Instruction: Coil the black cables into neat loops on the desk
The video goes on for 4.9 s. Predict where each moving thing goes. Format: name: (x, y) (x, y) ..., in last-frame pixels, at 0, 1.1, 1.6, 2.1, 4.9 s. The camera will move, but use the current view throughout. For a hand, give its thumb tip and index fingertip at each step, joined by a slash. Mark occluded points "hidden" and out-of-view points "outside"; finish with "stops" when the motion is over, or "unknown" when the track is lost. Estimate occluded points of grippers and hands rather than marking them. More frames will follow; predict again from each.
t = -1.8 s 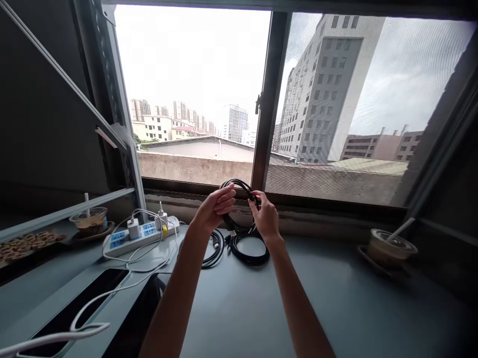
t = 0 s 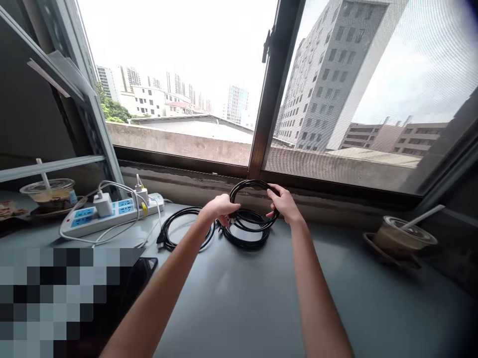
black cable: (253, 205) (246, 226) (245, 227) (245, 228) (248, 241)
left hand: (241, 207)/(234, 207) (238, 220)/(233, 215) (232, 217)/(227, 215) (245, 221)/(242, 212) (205, 201)/(187, 199)
right hand: (266, 190)/(265, 185) (259, 217)/(262, 216) (260, 217)/(264, 215) (245, 215)/(248, 210) (276, 204)/(275, 206)

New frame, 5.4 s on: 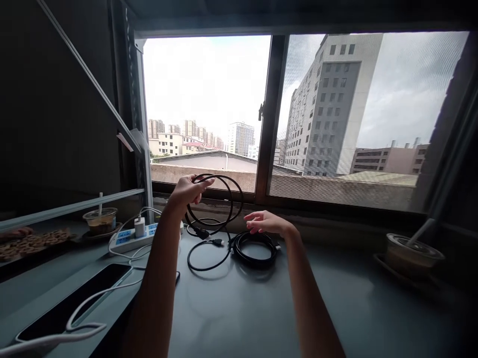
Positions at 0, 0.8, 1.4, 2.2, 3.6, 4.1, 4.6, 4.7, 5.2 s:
black cable: (214, 214) (234, 216) (257, 214) (287, 226) (285, 220) (262, 210) (262, 210) (261, 213) (254, 220)
left hand: (216, 181)/(205, 184) (251, 175)/(244, 179) (242, 170)/(251, 166) (260, 218)/(250, 219) (241, 207)/(232, 211) (247, 186)/(222, 196) unknown
right hand: (247, 222)/(244, 221) (227, 209)/(230, 189) (255, 181)/(254, 171) (349, 179)/(338, 179) unknown

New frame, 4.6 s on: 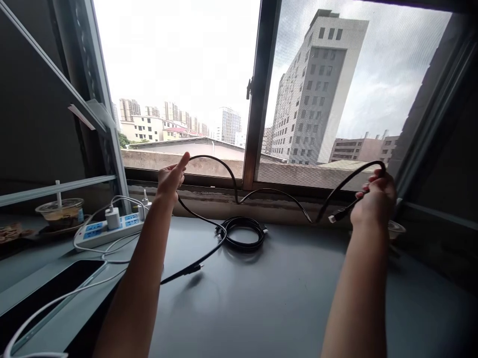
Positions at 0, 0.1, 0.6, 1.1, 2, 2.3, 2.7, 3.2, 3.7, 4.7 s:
black cable: (250, 196) (249, 197) (242, 205) (259, 197) (265, 198) (290, 181) (289, 183) (257, 189) (266, 192) (247, 176)
right hand: (367, 176)/(369, 179) (363, 176)/(367, 179) (282, 187)/(282, 193) (311, 161)/(309, 161) (269, 167)/(268, 153) (313, 148)/(315, 144) (310, 157)/(319, 149) (256, 178)/(259, 150) (275, 176)/(259, 154) (271, 165)/(271, 164)

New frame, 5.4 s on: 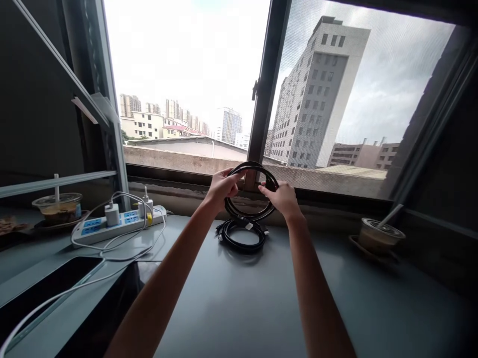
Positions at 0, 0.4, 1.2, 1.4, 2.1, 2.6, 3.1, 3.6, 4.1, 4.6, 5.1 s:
black cable: (250, 192) (246, 189) (240, 195) (242, 199) (249, 208) (257, 201) (247, 229) (246, 233) stops
left hand: (249, 171)/(241, 178) (245, 178)/(235, 170) (231, 171)/(221, 181) (231, 176)/(229, 182) (252, 180)/(243, 190) (250, 199)/(242, 197) (240, 224)/(233, 219) (238, 227)/(232, 224) (247, 232)/(245, 218) (218, 218)/(218, 217) (217, 229)/(213, 228)
right hand: (259, 186)/(262, 186) (256, 175)/(258, 195) (254, 186)/(251, 173) (255, 189)/(252, 182) (253, 186)/(255, 188) (267, 181)/(261, 178) (253, 213)/(255, 213) (251, 217)/(252, 215) (248, 220)/(249, 219) (258, 209)/(261, 208) (270, 236)/(273, 237)

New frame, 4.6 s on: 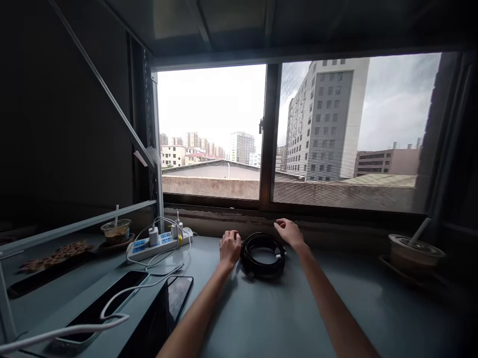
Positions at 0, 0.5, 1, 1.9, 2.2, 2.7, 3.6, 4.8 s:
left hand: (239, 236)/(238, 235) (238, 247)/(235, 246) (237, 235)/(237, 226) (273, 258)/(274, 248) (282, 267)/(280, 257) (278, 262)/(278, 262) (267, 254)/(256, 238) (234, 244)/(233, 250)
right hand: (276, 227)/(278, 225) (291, 254)/(295, 256) (289, 230)/(287, 234) (276, 236)/(278, 235) (277, 237)/(279, 237) (274, 242)/(280, 241) (274, 248)/(281, 253) (299, 251)/(304, 254)

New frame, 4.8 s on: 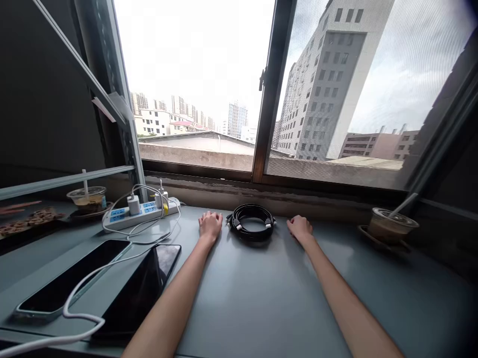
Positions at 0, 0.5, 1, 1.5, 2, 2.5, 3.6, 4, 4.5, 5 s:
black cable: (252, 222) (252, 222) (252, 222) (252, 222) (252, 222) (252, 222) (251, 221) (221, 221) (200, 220) (199, 220)
left hand: (223, 214)/(221, 220) (224, 222)/(218, 225) (228, 223)/(221, 225) (228, 218)/(221, 218) (228, 222)/(222, 223) (228, 226)/(222, 227) (268, 244)/(256, 236) (239, 238)/(230, 232) (219, 225)/(213, 223) (221, 218)/(216, 220)
right hand: (286, 221)/(290, 224) (284, 229)/(289, 232) (284, 230)/(289, 233) (284, 230)/(288, 232) (283, 229)/(287, 231) (283, 229)/(287, 231) (283, 229)/(287, 231) (283, 230)/(288, 234) stops

